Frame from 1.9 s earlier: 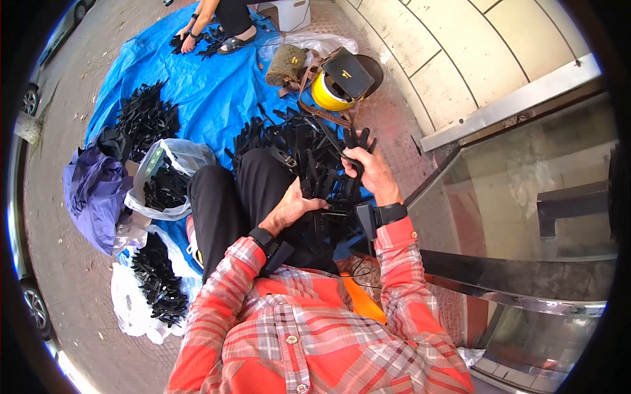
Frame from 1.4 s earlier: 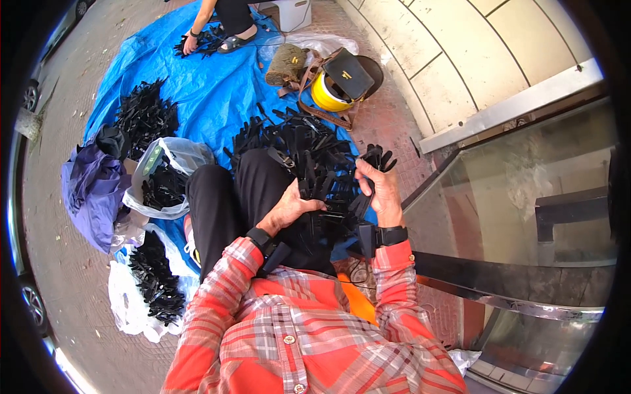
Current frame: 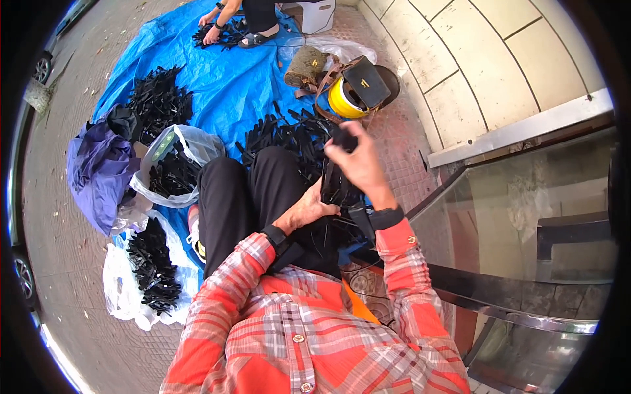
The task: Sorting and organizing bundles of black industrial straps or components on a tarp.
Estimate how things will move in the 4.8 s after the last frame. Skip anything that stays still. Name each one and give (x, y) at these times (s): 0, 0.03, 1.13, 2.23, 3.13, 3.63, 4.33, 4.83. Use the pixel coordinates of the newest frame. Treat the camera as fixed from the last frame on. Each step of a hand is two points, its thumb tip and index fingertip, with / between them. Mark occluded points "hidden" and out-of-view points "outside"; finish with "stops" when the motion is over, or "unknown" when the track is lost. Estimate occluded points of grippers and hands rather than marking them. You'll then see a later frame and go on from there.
bundle of black straps: (343, 141) (356, 135) (403, 165) (387, 191) (358, 210) (328, 226) (362, 213) (323, 251)
bundle of black buckled straps: (332, 184) (334, 184) (330, 193) (321, 190) (305, 196) (301, 207) (297, 216) (293, 217)
left hand: (340, 209)/(343, 182) (340, 210)/(343, 185) (338, 213)/(343, 198) (332, 196)/(337, 189) (300, 172)/(315, 171) (304, 187)/(318, 189) (300, 193)/(315, 194) (298, 195)/(318, 196)
right hand: (332, 151)/(340, 134) (339, 142)/(348, 129) (392, 160)/(392, 154) (383, 186)/(381, 174) (342, 218)/(351, 195) (315, 231)/(315, 207) (341, 220)/(351, 198) (314, 252)/(312, 233)

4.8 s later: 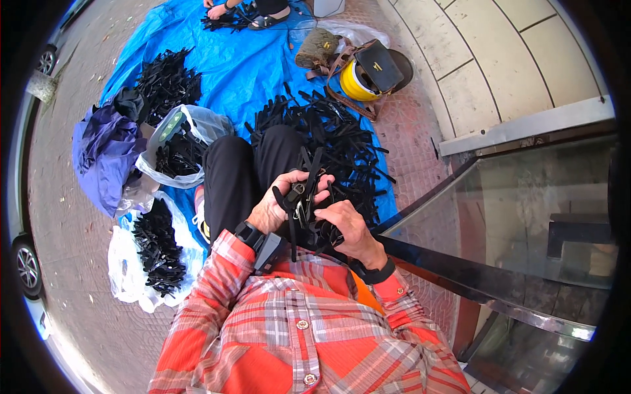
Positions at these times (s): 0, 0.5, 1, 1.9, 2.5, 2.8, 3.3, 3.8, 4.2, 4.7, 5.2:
bundle of black straps: (330, 232) (346, 209) (334, 162) (306, 63) (197, 146) (196, 147) hidden hidden hidden hidden hidden
bundle of black buckled straps: (301, 197) (288, 193) (279, 198) (289, 204) (271, 215) (279, 220) (265, 216) (264, 198) (268, 184) (279, 198) (278, 201)
left hand: (306, 174)/(327, 176) (290, 179)/(304, 178) (288, 171)/(302, 179) (296, 200)/(304, 190) (279, 213)/(284, 204) (286, 220)/(291, 208) (267, 199)/(282, 187) (259, 172)/(274, 168) (259, 166)/(273, 159) (285, 185)/(290, 184) (287, 187)/(294, 188)
right hand: (321, 233)/(319, 213) (329, 218)/(335, 194) (300, 210)/(299, 209) (291, 66)/(288, 72) (182, 142)/(193, 133) (181, 149)/(195, 129) (266, 191)/(258, 187) (283, 229)/(288, 212) (312, 245)/(305, 234) (307, 216)/(287, 207) (308, 211)/(293, 203)

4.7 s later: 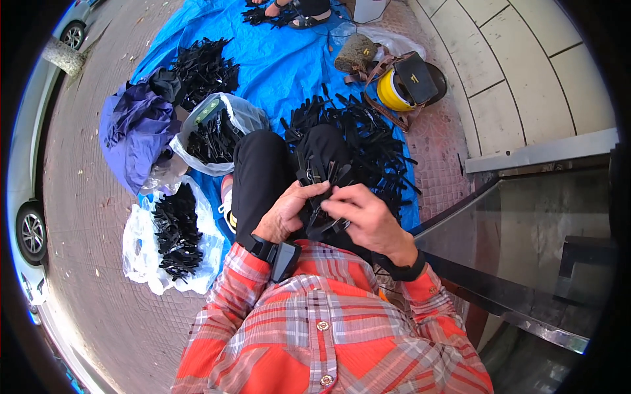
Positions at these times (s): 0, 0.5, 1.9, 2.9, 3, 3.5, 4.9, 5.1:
bundle of black buckled straps: (319, 195) (318, 198) (324, 199) (320, 204) (320, 208) (318, 209) (315, 202) (320, 204)
left hand: (325, 183)/(330, 183) (326, 186)/(333, 187) (333, 212)/(341, 193) (326, 197)/(334, 191) (322, 198)/(329, 192) (321, 195)/(336, 198) (323, 193)/(337, 188) (326, 197)/(341, 194)
right hand: (346, 215)/(330, 204) (349, 211)/(337, 201) (375, 188)/(372, 181) (346, 222)/(340, 212) (339, 221)/(327, 208) (344, 226)/(332, 215) (356, 220)/(357, 208) (334, 225)/(329, 214)

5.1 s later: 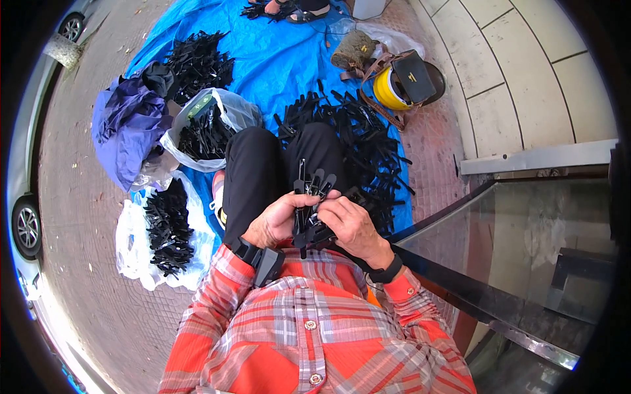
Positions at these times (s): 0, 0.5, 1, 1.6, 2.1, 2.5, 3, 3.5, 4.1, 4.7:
bundle of black buckled straps: (311, 205) (306, 182) (305, 187) (321, 200) (367, 206) (347, 196) (298, 227) (218, 136) (220, 130) hidden
left hand: (317, 197)/(333, 194) (321, 196)/(326, 187) (319, 195)/(328, 184) (329, 214)/(336, 213) (312, 216)/(322, 200) (321, 216)/(324, 185) (263, 170)/(306, 191) (234, 190)/(258, 185) (251, 199)/(263, 199) (235, 207)/(243, 211)
right hand: (325, 226)/(319, 216) (329, 204)/(332, 196) (358, 189)/(356, 183) (342, 191)/(341, 186) (373, 187)/(352, 188) (333, 194)/(334, 188) (311, 216)/(291, 211) (206, 136)/(207, 137) (214, 137)/(228, 113) (368, 157)/(378, 154)

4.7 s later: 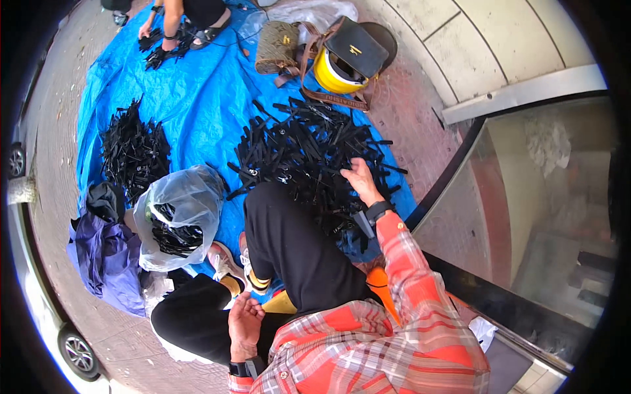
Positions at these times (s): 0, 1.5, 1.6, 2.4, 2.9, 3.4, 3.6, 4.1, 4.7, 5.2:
handful of long black straps: hidden (394, 208) (382, 196) (346, 230) (339, 240) (336, 241) (344, 243) (355, 238) stops
small bunch of black straps: hidden hidden hidden hidden hidden (404, 228) (406, 231) (370, 224) (398, 228) (441, 233)
left hand: (239, 298)/(248, 295) (353, 199)/(332, 155) (365, 215)/(346, 168) (362, 250)/(364, 242) (354, 257)/(360, 237) (357, 258)/(359, 239) (366, 260)/(362, 237) (370, 246)/(349, 217) (373, 254)/(360, 226) (372, 254)/(364, 227)
right hand: (341, 170)/(350, 159) (394, 213)/(386, 188) (386, 227)/(377, 200) (389, 184)/(372, 172) (383, 227)/(379, 214) (396, 230)/(398, 216) (383, 229)/(389, 215) (354, 231)/(358, 224) (376, 244)/(380, 224) (431, 242)/(426, 231)

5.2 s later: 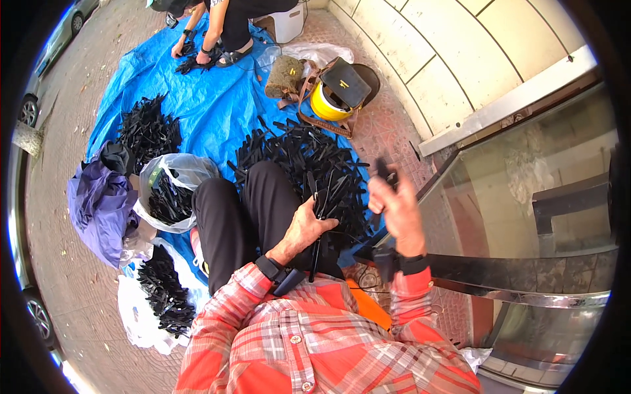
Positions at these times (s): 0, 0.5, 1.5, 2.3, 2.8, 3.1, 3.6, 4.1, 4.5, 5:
handful of long black straps: (320, 209) (325, 215) (313, 208) (302, 217) (303, 213) stops
small bunch of black straps: (385, 177) (329, 192) (394, 169) (343, 210) (340, 212) (348, 213) (344, 212) (354, 215) (356, 212) (348, 215)
left hand: (336, 222)/(331, 200) (339, 224)/(326, 196) (328, 219)/(328, 206) (312, 217)/(319, 203) (316, 216)/(321, 207) (312, 208)/(314, 201) (311, 211)/(310, 202) (317, 218)/(315, 207) (314, 218)/(318, 207) (313, 220)/(314, 209)
right hand: (376, 182)/(373, 178) (321, 196)/(327, 188) (388, 155)/(384, 147) (333, 209)/(331, 209) (323, 213)/(326, 210) (333, 209)/(332, 209) (330, 214)/(333, 209) (345, 210)/(344, 198) (352, 201)/(350, 192) (353, 201)/(339, 195)

